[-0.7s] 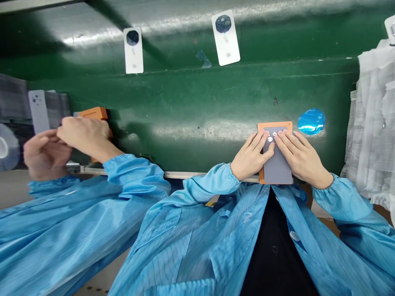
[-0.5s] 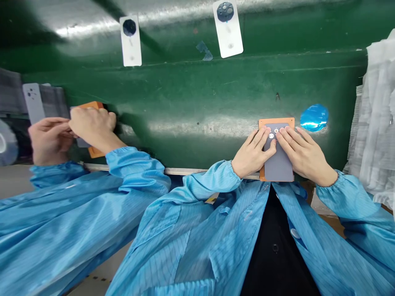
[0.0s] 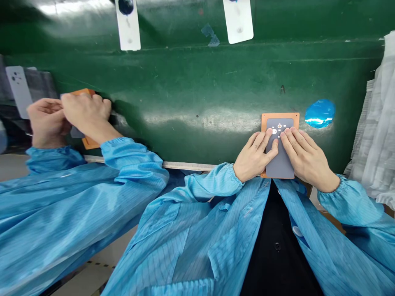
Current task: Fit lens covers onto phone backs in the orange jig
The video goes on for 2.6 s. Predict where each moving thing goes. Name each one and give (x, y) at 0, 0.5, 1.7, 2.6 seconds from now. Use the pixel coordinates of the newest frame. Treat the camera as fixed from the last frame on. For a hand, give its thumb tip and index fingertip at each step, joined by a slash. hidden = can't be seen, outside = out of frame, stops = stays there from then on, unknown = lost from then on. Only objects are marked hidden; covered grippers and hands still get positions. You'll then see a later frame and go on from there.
gray film sheet with camera cutouts: (280, 149) (280, 149) (320, 163) outside
left hand: (269, 154)/(278, 143) (264, 160)/(276, 144) (309, 174)/(311, 173) (258, 93)/(256, 99)
right hand: (289, 153)/(280, 134) (284, 163)/(284, 141) (319, 151)/(323, 156) (315, 33)/(311, 46)

